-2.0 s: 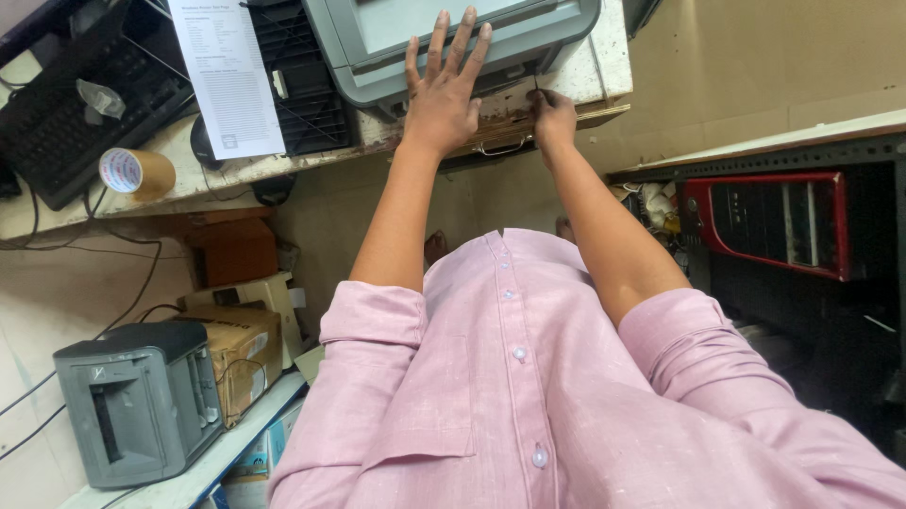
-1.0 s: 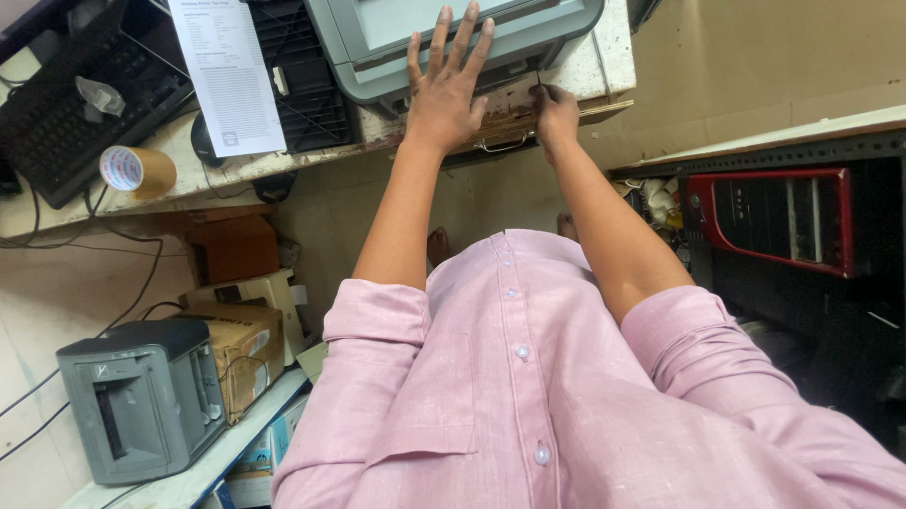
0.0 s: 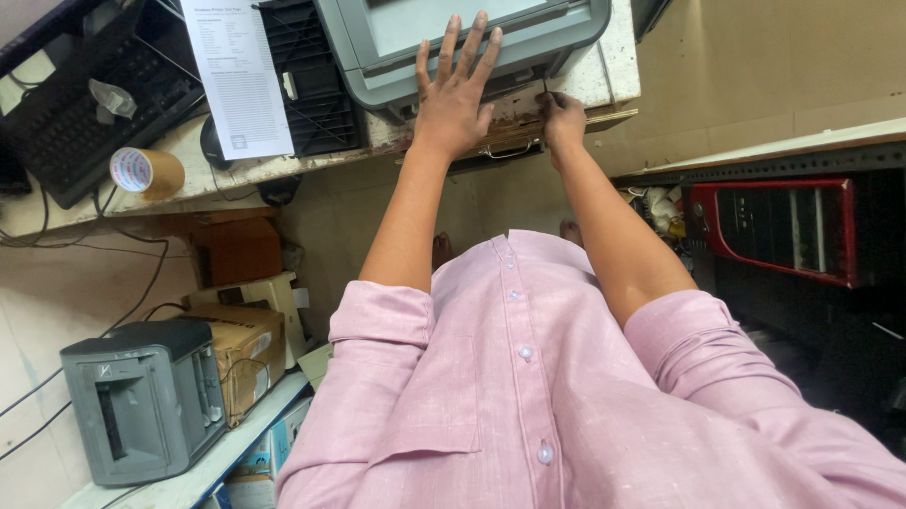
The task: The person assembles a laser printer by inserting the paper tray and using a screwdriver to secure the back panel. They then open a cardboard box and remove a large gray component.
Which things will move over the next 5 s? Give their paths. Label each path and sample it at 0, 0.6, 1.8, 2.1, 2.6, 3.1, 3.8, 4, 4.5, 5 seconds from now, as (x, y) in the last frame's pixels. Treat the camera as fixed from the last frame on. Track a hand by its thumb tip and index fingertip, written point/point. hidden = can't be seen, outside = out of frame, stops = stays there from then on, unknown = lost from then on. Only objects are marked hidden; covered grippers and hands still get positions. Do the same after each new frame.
gray laser printer: (459, 21) (459, 21) (459, 21) (459, 21) outside outside (456, 17) (443, 22) stops
black tweezers: (546, 92) (547, 101) (551, 104) (554, 125) (630, 90) (626, 22) (617, 81) (603, 88) (587, 129) (522, 150)
wooden drawer with metal handle: (515, 139) (515, 139) (515, 139) (515, 139) (515, 139) (515, 139) (515, 139) (515, 139) (515, 139) (490, 162)
left hand: (490, 107)/(499, 32) (491, 111)/(502, 35) (487, 117)/(500, 40) (474, 114)/(495, 43) (320, 53)/(331, 40) (333, 53)/(353, 50) outside (299, 20)/(303, 19) (448, 206)/(450, 186) (494, 217)/(488, 172)
right hand: (547, 95)/(538, 99) (544, 105)/(539, 105) (547, 106)/(538, 111) (541, 124)/(540, 119) (575, 104)/(625, 64) (585, 19)/(600, 23) (590, 87)/(619, 75) (594, 90)/(606, 88) (569, 131)/(574, 127) (547, 157)/(542, 146)

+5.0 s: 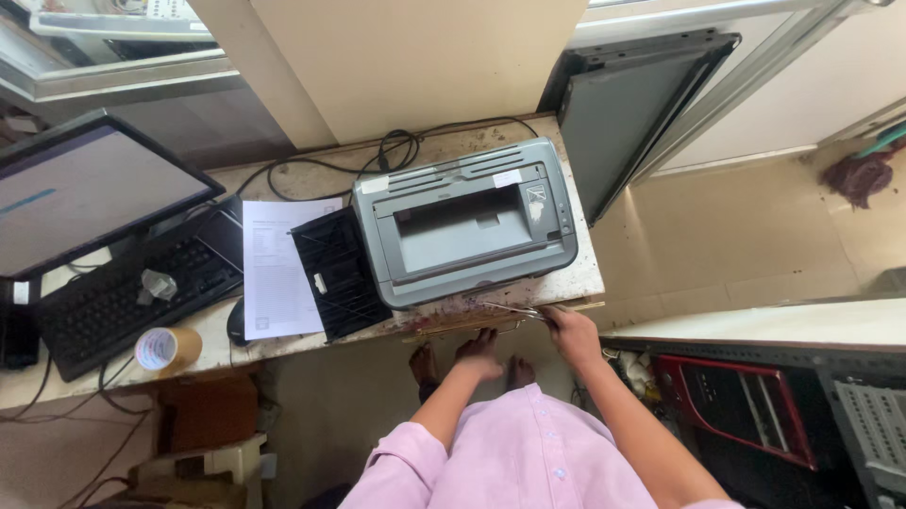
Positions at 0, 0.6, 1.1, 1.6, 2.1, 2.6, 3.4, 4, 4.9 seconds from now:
gray laser printer: (466, 225) (466, 225) (466, 225) (466, 225) (463, 223) (457, 220) (437, 219) (450, 192) (508, 188)
black tweezers: (527, 312) (549, 324) (572, 317) (594, 278) (570, 236) (565, 230) (542, 254) (546, 263) (533, 304)
wooden drawer with metal handle: (498, 320) (517, 336) (496, 330) stops
left hand: (502, 366)/(494, 325) (518, 346)/(515, 336) (495, 312)/(501, 295) (432, 311)/(430, 311) (369, 255)/(378, 245) (375, 247)/(397, 248) (407, 237)/(354, 206) (474, 189)/(429, 124) (525, 177)/(485, 126)
right hand: (548, 319)/(543, 310) (550, 325)/(552, 316) (560, 320)/(570, 316) (575, 268)/(582, 267) (550, 232)/(569, 233) (552, 227)/(562, 232) (534, 248)/(524, 263) (544, 260)/(547, 261) (517, 315)/(512, 305)

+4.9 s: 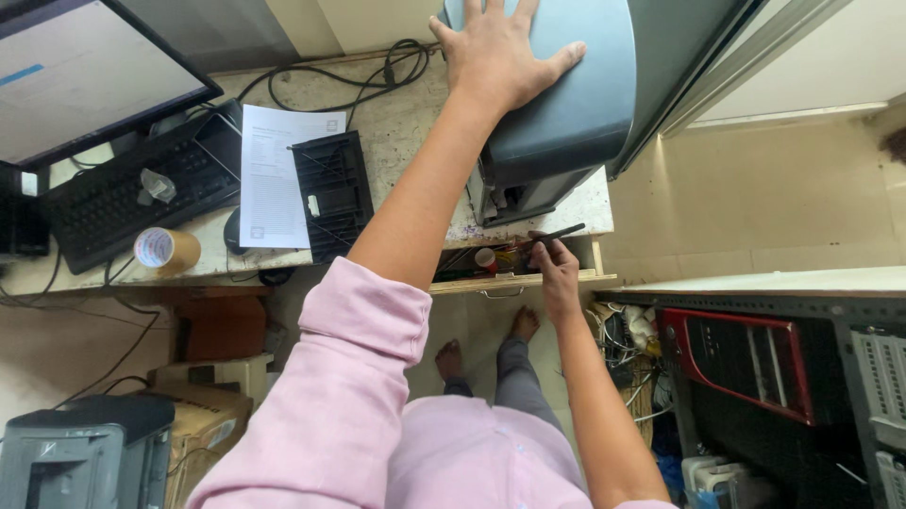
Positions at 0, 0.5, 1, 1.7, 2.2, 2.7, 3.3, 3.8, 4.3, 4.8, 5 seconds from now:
gray laser printer: (545, 92) (539, 109) (514, 209) stops
black tweezers: (556, 235) (521, 229) (524, 223) (518, 218) (523, 211) (519, 219) (521, 222) (516, 212) (523, 208) (527, 211) (526, 225)
left hand: (575, 53)/outside (554, 51)/(517, 48) (433, 108)/(433, 101) (443, 218)/(442, 188) stops
right hand: (538, 245)/(533, 236) (513, 234)/(512, 226) (511, 226)/(511, 219) (507, 222)/(508, 217) (506, 219)/(507, 217) (504, 223)/(505, 220) (504, 225)/(506, 221) (497, 221)/(502, 220) (500, 218)/(505, 214) stops

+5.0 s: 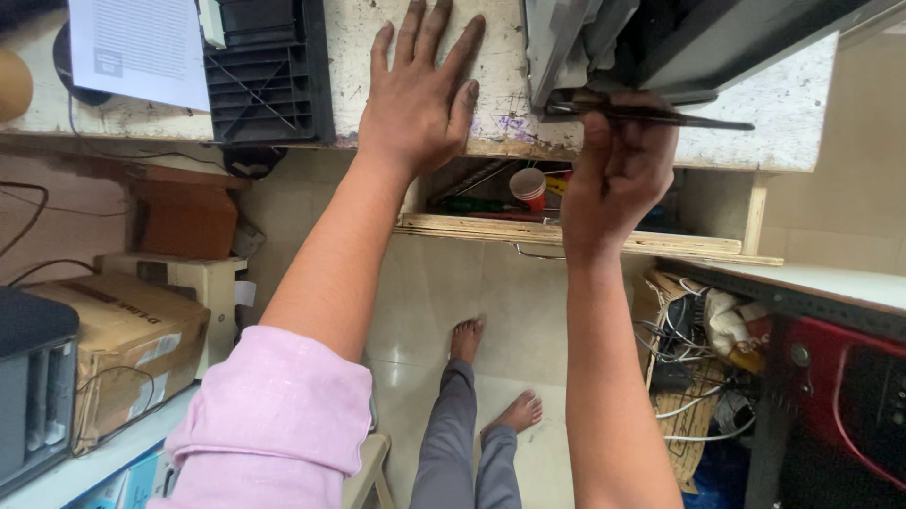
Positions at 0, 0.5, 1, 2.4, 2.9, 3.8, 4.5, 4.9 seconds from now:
gray laser printer: (665, 35) (665, 35) (665, 35) (665, 35) outside hidden outside hidden
black tweezers: (658, 116) (648, 135) (651, 127) (817, 93) outside outside outside hidden
left hand: (468, 85)/(478, 15) (472, 87)/(481, 17) (474, 83)/(481, 13) (489, 10)/outside unknown
right hand: (599, 108)/(620, 95) (595, 128)/(619, 118) (596, 120)/(620, 111) (802, 73)/(802, 70) outside outside outside unknown

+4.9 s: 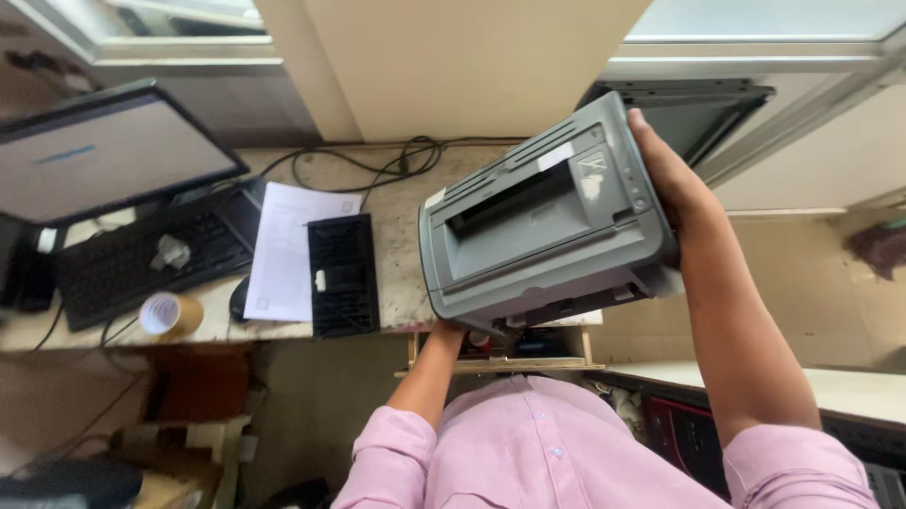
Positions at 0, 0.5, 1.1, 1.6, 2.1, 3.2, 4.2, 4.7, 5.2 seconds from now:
gray laser printer: (545, 219) (541, 210) (534, 219) (509, 209) (482, 227) (485, 236) stops
black plastic paper tray: (344, 276) (344, 276) (344, 276) (344, 276) (344, 276) (349, 281) (449, 423) (429, 420) (451, 369)
left hand: (453, 250)/(480, 241) (476, 254)/(505, 249) (454, 278)/(465, 273) (431, 244)/(411, 242) (414, 237)/(376, 228) (362, 327)/(368, 339) (456, 474)/(453, 469) (383, 439)/(381, 424) (406, 373)/(388, 338)
right hand: (634, 115)/(596, 141) (557, 99)/(586, 137) (515, 127)/(564, 122) (609, 125)/(577, 149) (593, 182)/(559, 184) (451, 418)/(481, 430) (482, 450)/(474, 436) (479, 410)/(472, 393) (514, 365)/(517, 353)

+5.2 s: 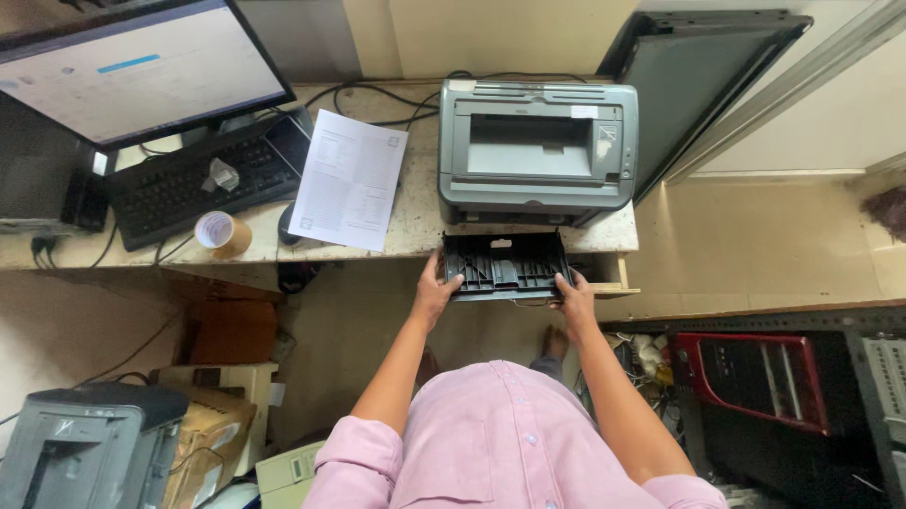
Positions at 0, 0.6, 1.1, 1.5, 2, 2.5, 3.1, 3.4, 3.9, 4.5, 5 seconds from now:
black plastic paper tray: (505, 266) (521, 249) (521, 247) (519, 248) (523, 249) (525, 245) (525, 246) (522, 247) (526, 240) (525, 239) (520, 246)
left hand: (459, 276)/(439, 247) (468, 266)/(452, 244) (470, 258)/(457, 237) (471, 256)/(458, 235) (471, 261)/(456, 241) (472, 259)/(461, 240) (472, 261)/(458, 240) (470, 264)/(456, 242) (467, 246)/(459, 235) (468, 247)/(462, 234) (466, 257)/(462, 242)
right hand: (557, 275)/(558, 267) (570, 255)/(567, 251) (575, 257)/(571, 253) (573, 262)/(568, 259) (574, 255)/(570, 250) (576, 254)/(572, 249) (576, 256)/(571, 251) (572, 259)/(570, 249) (579, 244)/(573, 242) (580, 245)/(573, 244) (569, 257)/(569, 249)

